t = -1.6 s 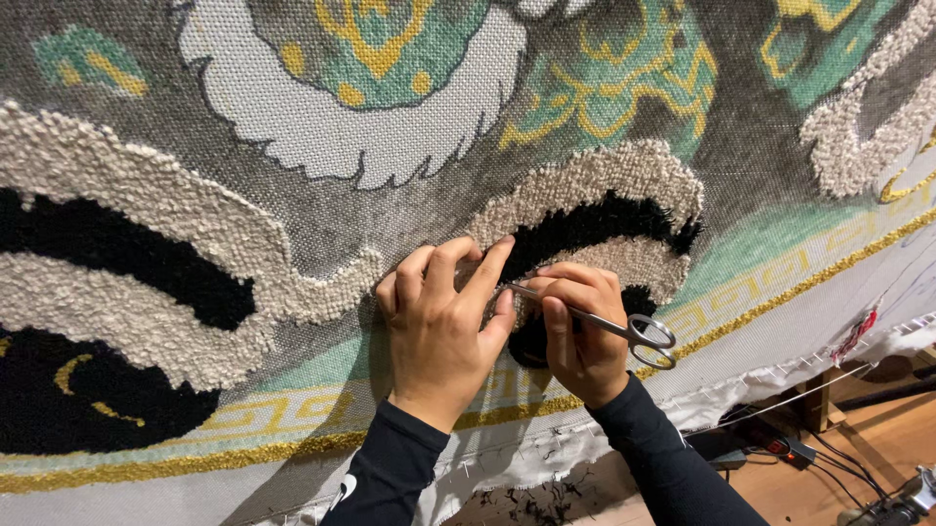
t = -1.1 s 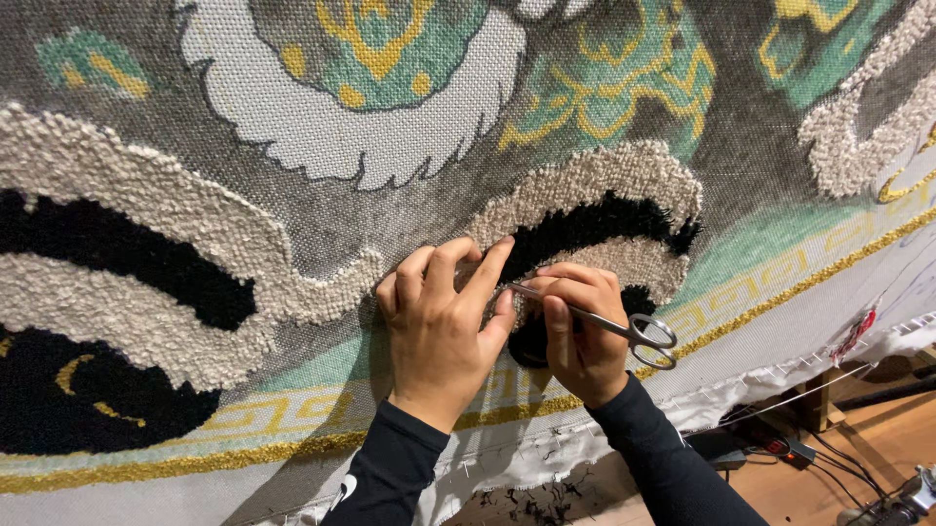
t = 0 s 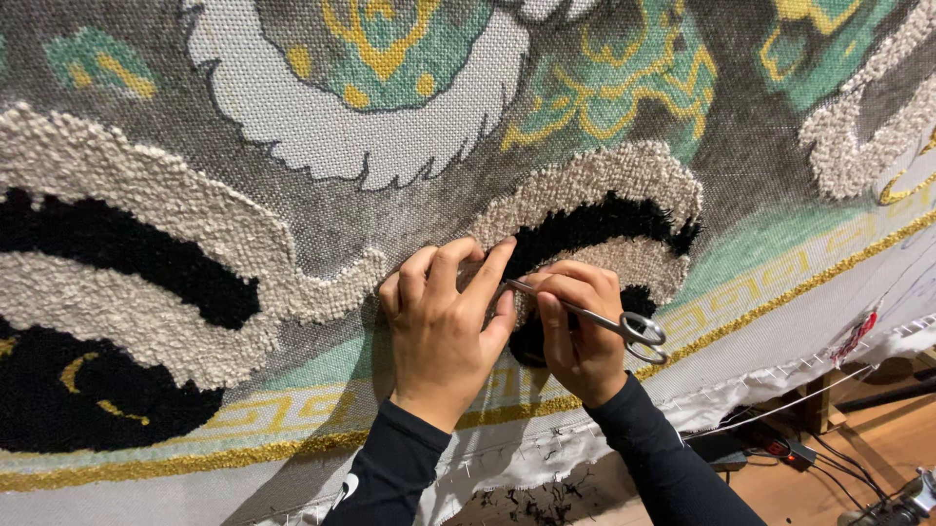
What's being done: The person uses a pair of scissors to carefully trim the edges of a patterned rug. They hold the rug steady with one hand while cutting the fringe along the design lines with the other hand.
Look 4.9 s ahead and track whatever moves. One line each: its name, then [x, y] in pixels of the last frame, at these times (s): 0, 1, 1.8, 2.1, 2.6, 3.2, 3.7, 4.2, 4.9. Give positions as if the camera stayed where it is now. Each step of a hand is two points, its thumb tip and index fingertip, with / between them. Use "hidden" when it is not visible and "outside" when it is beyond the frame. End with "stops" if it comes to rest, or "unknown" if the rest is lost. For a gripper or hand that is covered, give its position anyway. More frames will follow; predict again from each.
small silver scissors: [588, 316] [578, 321] [647, 269] [676, 258] [695, 260] [645, 278] [610, 276] [628, 274] [619, 276]
left hand: [506, 296]/[508, 245] [510, 295]/[501, 234] [510, 307]/[487, 254] [541, 334]/[541, 268] [572, 332]/[548, 244] [568, 328]/[551, 249] [563, 329]/[546, 245] [557, 338]/[538, 247] [565, 335]/[529, 241]
right hand: [542, 291]/[536, 283] [537, 292]/[532, 283] [601, 260]/[592, 251] [636, 247]/[631, 228] [642, 263]/[634, 237] [592, 262]/[586, 244] [562, 259]/[558, 238] [574, 256]/[568, 240] [569, 256]/[565, 238]

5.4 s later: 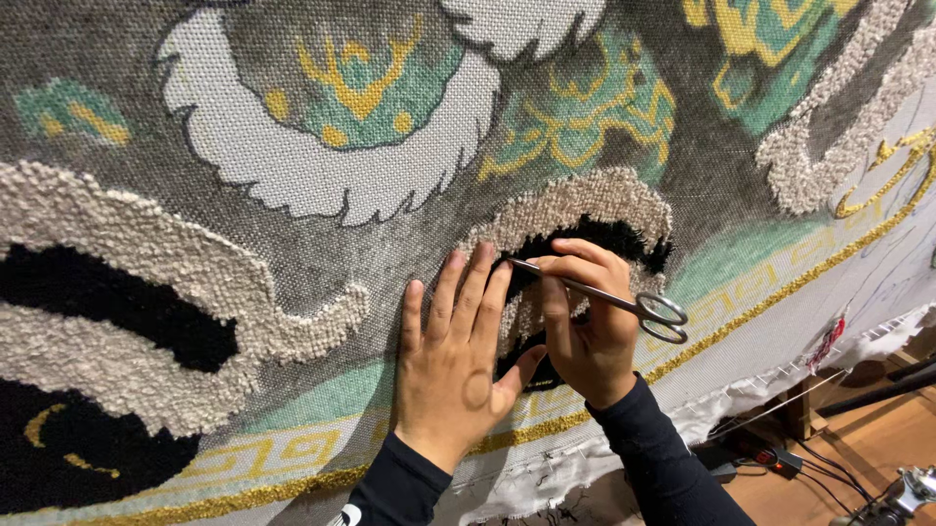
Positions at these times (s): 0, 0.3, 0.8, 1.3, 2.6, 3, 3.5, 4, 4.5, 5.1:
left hand: [539, 356]/[504, 264] [539, 358]/[503, 264] [540, 358]/[500, 262] [543, 356]/[501, 260] [518, 333]/[475, 251] [517, 330]/[474, 249] [516, 331]/[479, 254] stops
right hand: [549, 279]/[545, 265] [548, 275]/[544, 263] [535, 278]/[532, 263] [538, 279]/[533, 263] [540, 275]/[533, 263] [554, 285]/[555, 276] [549, 282]/[545, 272] [552, 286]/[548, 272] [538, 280]/[530, 268] [533, 279]/[526, 264]

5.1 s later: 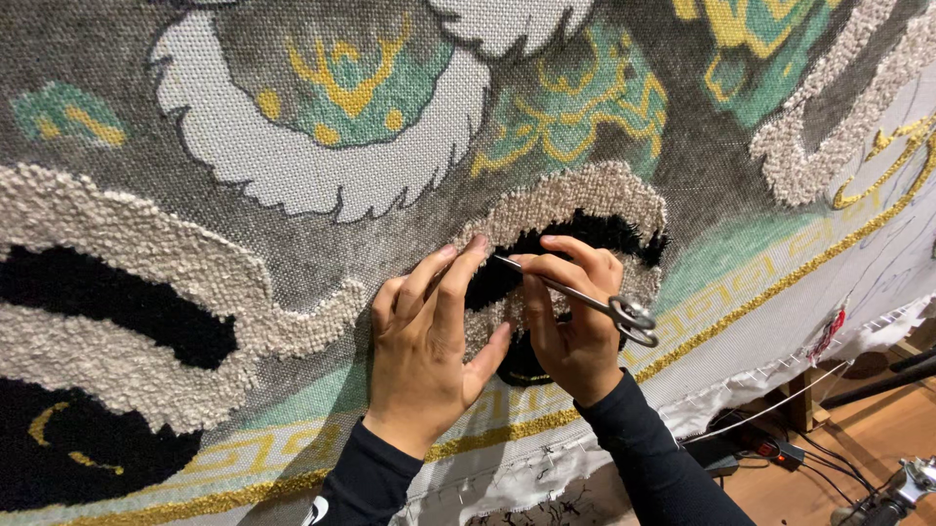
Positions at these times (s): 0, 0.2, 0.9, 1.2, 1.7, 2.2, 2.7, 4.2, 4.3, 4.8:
small silver scissors: [576, 294] [578, 296] [563, 303] [582, 297] [591, 295] [565, 297] [624, 302] [594, 303] [584, 298] [595, 306]
left hand: [510, 328]/[478, 252] [508, 328]/[477, 251] [504, 330]/[481, 253] [509, 326]/[476, 253] [508, 327]/[478, 257] [503, 331]/[479, 257] [506, 325]/[502, 269] [506, 334]/[498, 276] stops
right hand: [529, 274]/[522, 260] [533, 276]/[524, 263] [520, 274]/[516, 260] [534, 280]/[529, 264] [541, 277]/[535, 263] [517, 278]/[514, 264] [572, 284]/[566, 267] [542, 282]/[540, 271] [535, 280]/[528, 268] [545, 282]/[542, 273]

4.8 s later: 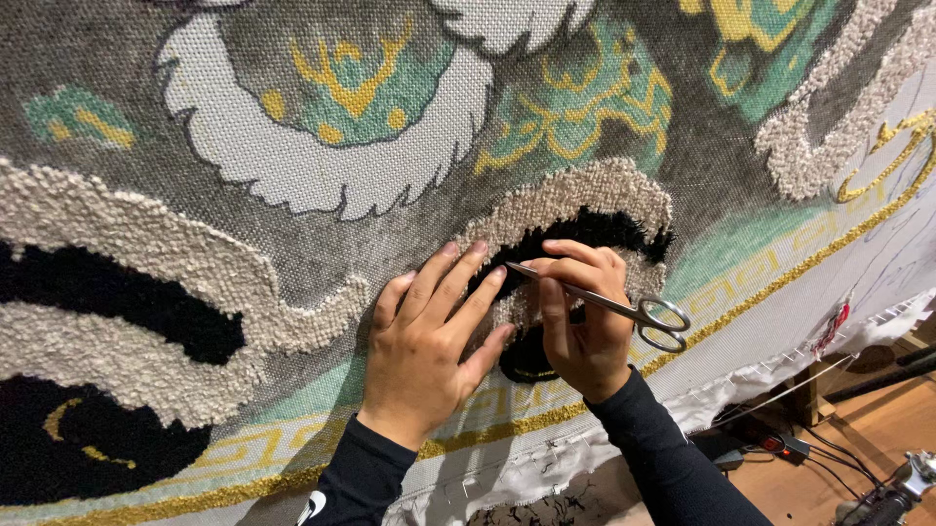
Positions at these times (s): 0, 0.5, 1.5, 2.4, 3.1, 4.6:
small silver scissors: [597, 300] [572, 288] [593, 292] [581, 290] [588, 293] [578, 294]
right hand: [546, 276]/[543, 267] [525, 265]/[521, 256] [540, 273]/[536, 264] [529, 272]/[523, 261] stops

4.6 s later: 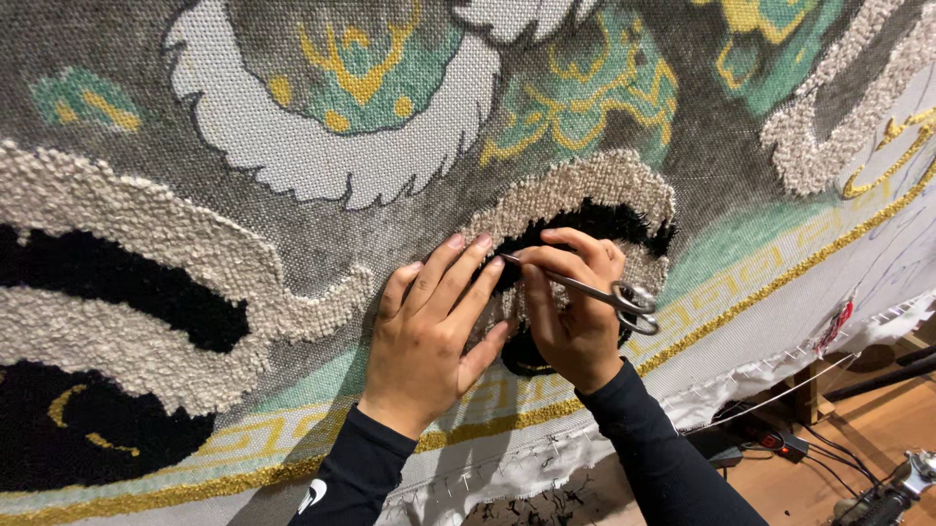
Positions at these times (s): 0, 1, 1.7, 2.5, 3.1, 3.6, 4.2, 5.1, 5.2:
small silver scissors: [581, 286] [582, 287] [599, 289] [604, 292] [610, 291] [580, 289] [598, 285] stops
left hand: [505, 328]/[496, 262] [506, 328]/[500, 266] [516, 333]/[505, 274] [519, 333]/[514, 273] [521, 333]/[507, 266] stops
right hand: [529, 267]/[526, 256] [530, 268]/[524, 259] [544, 270]/[540, 262] [551, 270]/[548, 263] [553, 267]/[550, 261] [530, 266]/[527, 256] [542, 262]/[539, 256] stops

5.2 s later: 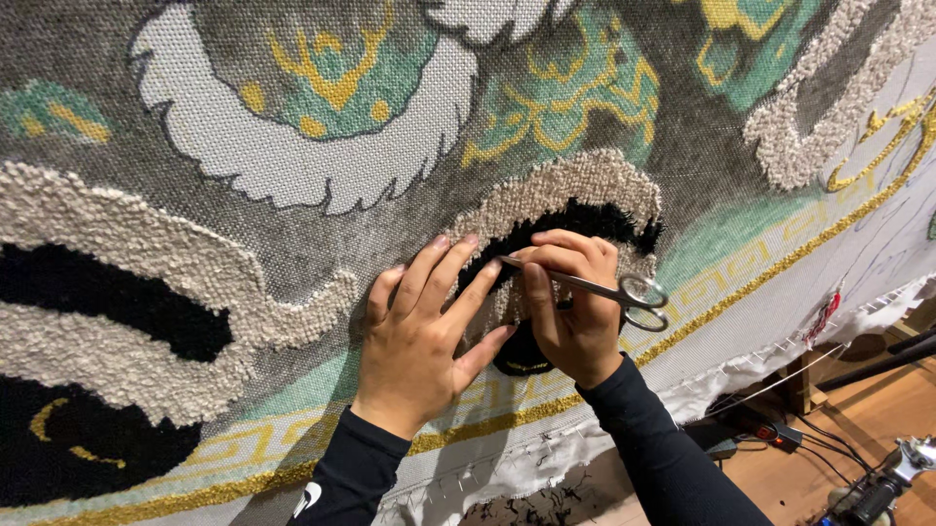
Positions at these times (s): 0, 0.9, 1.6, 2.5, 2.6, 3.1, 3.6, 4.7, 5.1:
small silver scissors: [585, 285] [563, 283] [562, 289] [622, 270] [631, 268] [649, 263] [661, 250] [604, 307] [587, 306]
left hand: [507, 333]/[492, 266] [507, 334]/[494, 270] [506, 337]/[497, 276] [512, 349]/[510, 287] [515, 357]/[516, 294] [523, 373]/[521, 301] [517, 360]/[503, 284] [529, 363]/[523, 288] [533, 353]/[511, 281]
right hand: [528, 265]/[525, 260] [512, 261]/[508, 250] [510, 266]/[508, 256] [572, 262]/[560, 252] [581, 261]/[569, 253] [606, 260]/[608, 237] [632, 254]/[623, 235] [556, 295]/[553, 281] [539, 296]/[541, 282]

